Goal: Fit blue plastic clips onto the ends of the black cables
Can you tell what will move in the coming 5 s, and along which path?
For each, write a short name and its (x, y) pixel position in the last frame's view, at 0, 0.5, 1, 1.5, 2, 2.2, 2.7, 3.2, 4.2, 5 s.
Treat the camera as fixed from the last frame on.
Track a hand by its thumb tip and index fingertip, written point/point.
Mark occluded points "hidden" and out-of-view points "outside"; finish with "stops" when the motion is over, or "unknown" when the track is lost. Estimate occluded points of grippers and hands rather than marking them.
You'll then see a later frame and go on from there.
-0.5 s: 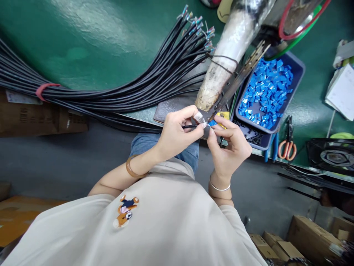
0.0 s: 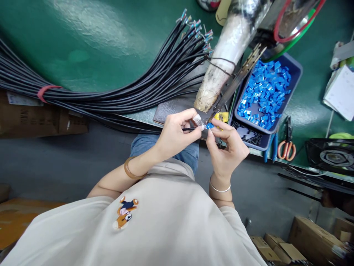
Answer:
blue plastic clip: (210, 126) (209, 125) (211, 125) (209, 126) (204, 140) (205, 142) (208, 141) (208, 135) (212, 125) (211, 125)
left hand: (202, 128)/(198, 129) (200, 125)/(200, 131) (202, 125)/(203, 130) (201, 129)/(201, 132) (199, 139)/(196, 142) (198, 138)/(195, 141) (202, 139)/(198, 142) (200, 134)/(200, 139) (202, 126)/(203, 131) (201, 127)/(201, 132)
right hand: (209, 134)/(210, 136) (208, 133)/(208, 134) (209, 132)/(211, 134) (210, 133)/(210, 134) (208, 144)/(207, 146) (213, 141)/(212, 145) (211, 140)/(213, 143) (221, 141)/(221, 137) (212, 135)/(214, 137) (211, 135)/(213, 137)

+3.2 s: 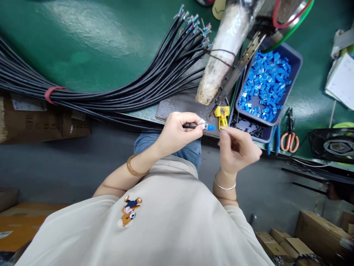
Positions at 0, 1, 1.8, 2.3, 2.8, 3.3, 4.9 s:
blue plastic clip: (211, 128) (214, 118) (213, 118) (213, 118) (212, 119) (212, 117) hidden
left hand: (203, 128)/(203, 132) (204, 119)/(205, 124) (204, 121)/(204, 126) (205, 121)/(206, 123) (203, 122)/(207, 123) (204, 120)/(206, 124) (182, 141)/(181, 142)
right hand: (224, 133)/(224, 129) (215, 128)/(217, 129) (214, 128)/(215, 130) (213, 127)/(214, 126) (213, 129)/(216, 130) (213, 126)/(214, 127) unknown

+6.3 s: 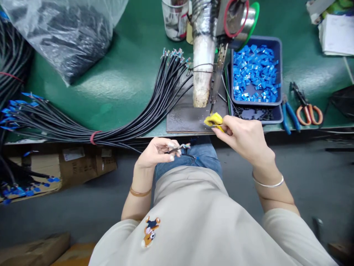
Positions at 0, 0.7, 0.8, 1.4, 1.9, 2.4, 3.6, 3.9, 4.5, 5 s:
black cable: (126, 146) (138, 142) (140, 142) (138, 143) (145, 144) (146, 145) (152, 145) (143, 147) (148, 145) (146, 144)
yellow wire stripper: (215, 121) (221, 113) (221, 111) (214, 121) (221, 110) stops
left hand: (176, 160)/(179, 152) (197, 139)/(195, 136) (188, 134)/(185, 133) (191, 135)/(190, 134) (212, 129)/(211, 129) (210, 133)/(217, 130) (204, 135)/(204, 135) (199, 129)/(199, 130) (214, 131)/(214, 131) (212, 135)/(211, 134)
right hand: (215, 128)/(225, 131) (218, 119)/(230, 123) (218, 119)/(230, 125) (216, 125)/(226, 129) (222, 126)/(220, 125) (218, 127)/(218, 129) (250, 116)/(251, 117) (255, 116)/(253, 117) (223, 124)/(221, 122) (217, 127)/(214, 124)

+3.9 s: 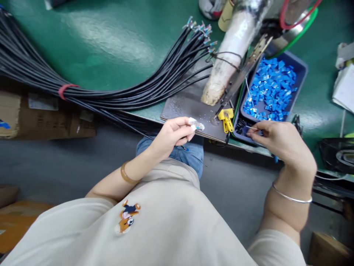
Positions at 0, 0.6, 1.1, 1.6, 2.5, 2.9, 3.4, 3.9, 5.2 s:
small black sleeve: hidden (220, 131) (214, 133) (213, 134) (212, 137) (209, 136) (213, 135) hidden hidden
left hand: (196, 128)/(196, 129) (211, 136)/(211, 136) (208, 139)/(207, 138) (208, 140)/(207, 139) (205, 141)/(203, 137) (209, 141)/(202, 141) (208, 138)/(201, 137) (212, 140)/(208, 143) (207, 130)/(203, 131)
right hand: (253, 135)/(251, 135) (223, 131)/(222, 129) (216, 132)/(214, 128) (215, 132)/(213, 128) (214, 135)/(212, 132) (213, 137)/(210, 135) (216, 135)/(217, 131) (244, 152)/(237, 147) (277, 105)/(275, 108)

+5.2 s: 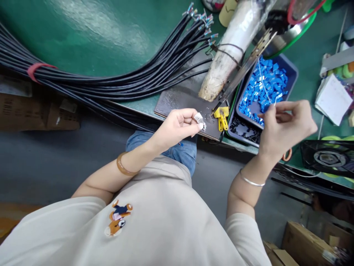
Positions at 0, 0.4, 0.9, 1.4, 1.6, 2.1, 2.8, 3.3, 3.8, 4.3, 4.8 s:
black cable: (113, 117) (118, 114) (121, 113) (120, 111) (120, 110) (123, 109) (122, 111) (124, 111) stops
blue plastic clip: hidden (215, 124) (212, 119) (210, 120) (210, 118) (213, 116) stops
left hand: (204, 127)/(199, 128) (209, 123)/(201, 126) (207, 123)/(201, 128) (206, 122)/(202, 127) (206, 124)/(203, 127) (205, 119)/(207, 121) (204, 120)/(204, 123) (205, 119)/(201, 122) (206, 119)/(203, 121) (206, 119)/(201, 123) (206, 120)/(204, 122)
right hand: (271, 106)/(270, 109) (219, 131)/(221, 131) (214, 130)/(216, 134) (213, 129)/(215, 133) (213, 129)/(215, 132) (215, 124)/(217, 128) stops

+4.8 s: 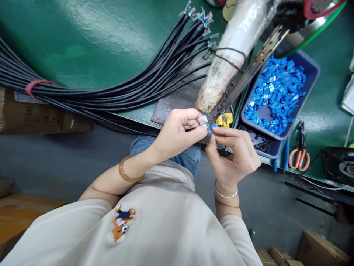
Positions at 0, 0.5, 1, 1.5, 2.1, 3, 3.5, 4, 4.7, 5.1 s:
blue plastic clip: (212, 127) (209, 133) (210, 133) (211, 133) (211, 130) (211, 131) (213, 127) (211, 129) (210, 129) (213, 137)
left hand: (205, 131)/(202, 134) (208, 134)/(202, 137) (203, 135)/(200, 138) (204, 136)/(201, 136) (204, 133)/(202, 134) (205, 135)/(203, 136) (207, 131)/(204, 133) (207, 132)/(202, 135) (204, 131)/(202, 134) (206, 139)/(200, 142)
right hand: (212, 137)/(213, 143) (213, 137)/(212, 139) (210, 140)/(211, 143) (211, 138)/(211, 143) (212, 137)/(212, 141) (212, 137)/(212, 141) (213, 135)/(212, 138) (211, 138)/(211, 141) (211, 136)/(209, 141) (242, 149)/(244, 145)

